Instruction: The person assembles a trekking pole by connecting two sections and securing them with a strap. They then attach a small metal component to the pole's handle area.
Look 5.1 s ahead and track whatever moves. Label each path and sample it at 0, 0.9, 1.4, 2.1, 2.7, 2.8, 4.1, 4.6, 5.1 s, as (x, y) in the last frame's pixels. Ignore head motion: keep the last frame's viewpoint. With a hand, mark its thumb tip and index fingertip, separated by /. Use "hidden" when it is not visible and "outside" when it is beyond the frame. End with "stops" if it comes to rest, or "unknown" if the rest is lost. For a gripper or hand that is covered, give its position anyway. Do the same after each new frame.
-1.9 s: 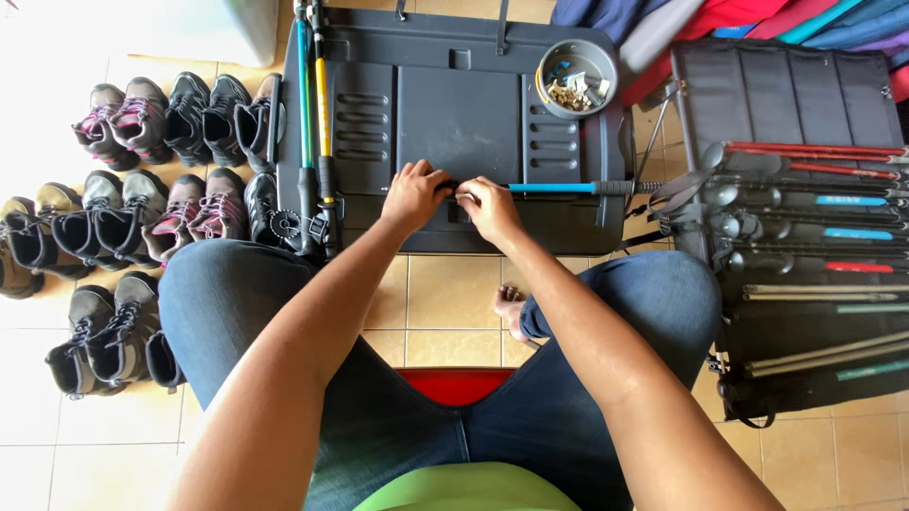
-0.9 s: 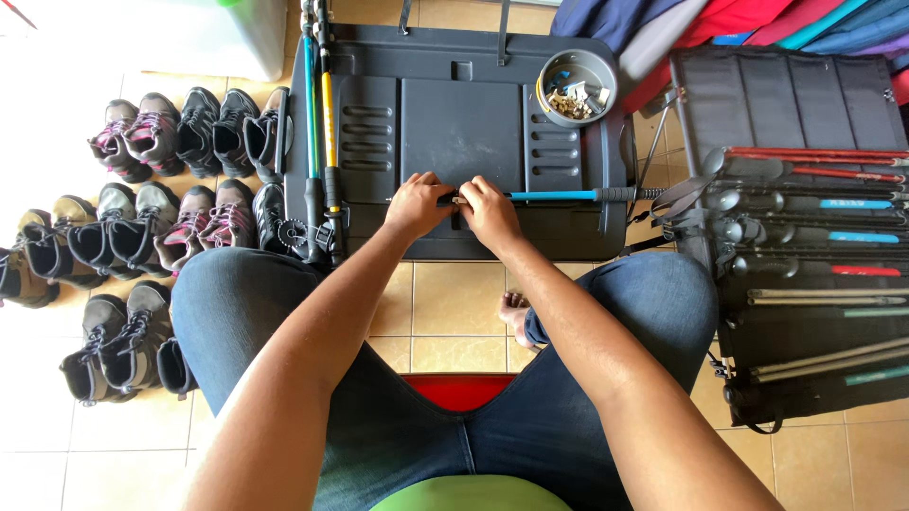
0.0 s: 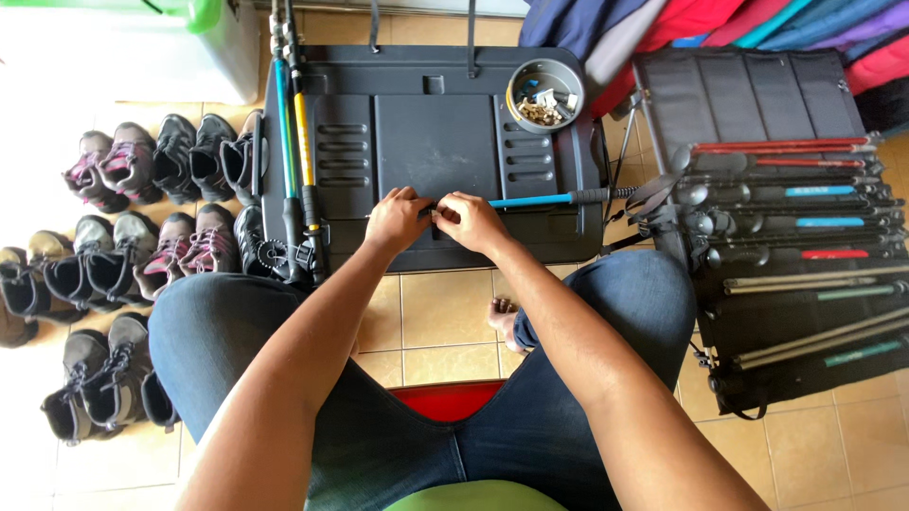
small metal screw: hidden hidden hidden hidden (461, 158) (453, 183) (446, 200) hidden hidden
right hand: (431, 216)/(439, 213) (546, 119)/(542, 119) (543, 120)/(547, 117) (545, 121)/(552, 115) (462, 166)/(459, 156) (451, 188)/(448, 178) (444, 197)/(444, 193) (435, 196)/(433, 188) (435, 197)/(433, 191)

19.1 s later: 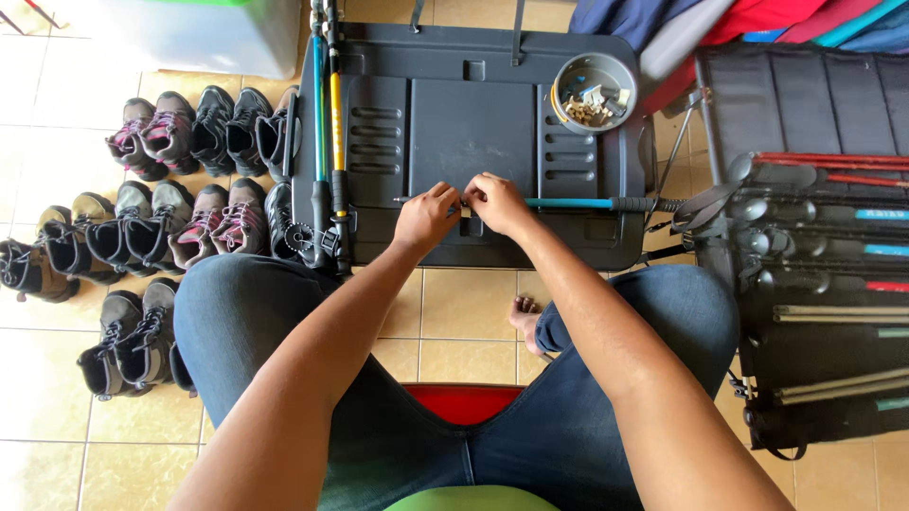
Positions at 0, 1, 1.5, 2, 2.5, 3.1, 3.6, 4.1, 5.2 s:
right hand: (466, 196)/(467, 195) (464, 195)/(468, 196) (465, 193)/(466, 193) (469, 191)/(465, 190) (467, 195)/(465, 192) (464, 195)/(462, 191) (464, 196)/(464, 193) (469, 224)/(474, 194) (467, 198)/(468, 192)

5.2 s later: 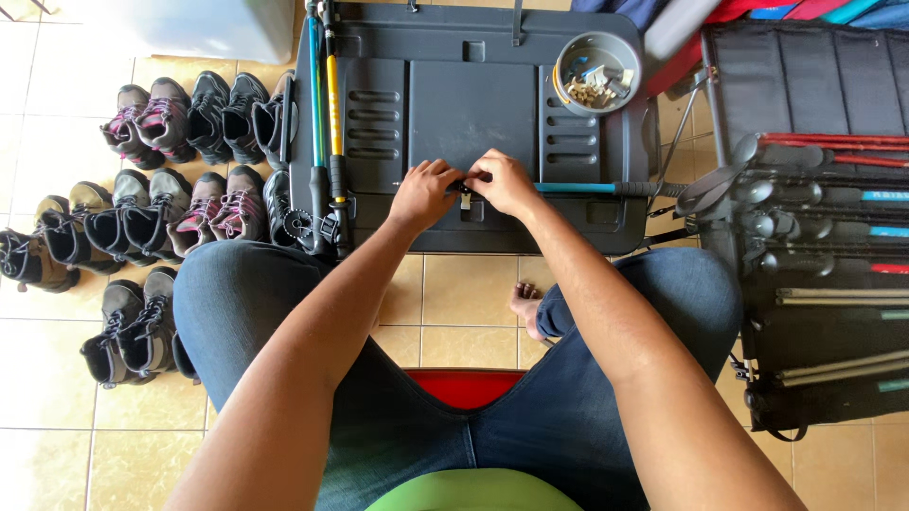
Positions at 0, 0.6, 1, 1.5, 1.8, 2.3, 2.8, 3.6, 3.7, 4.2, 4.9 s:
right hand: (466, 182)/(468, 176) (469, 180)/(468, 180) (467, 179)/(466, 178) (467, 178)/(468, 177) (469, 176)/(466, 177) (467, 180)/(467, 178) (465, 177)/(466, 177) (464, 180)/(466, 179) (468, 179)/(464, 180) (463, 203)/(470, 183) (465, 209)/(470, 179)

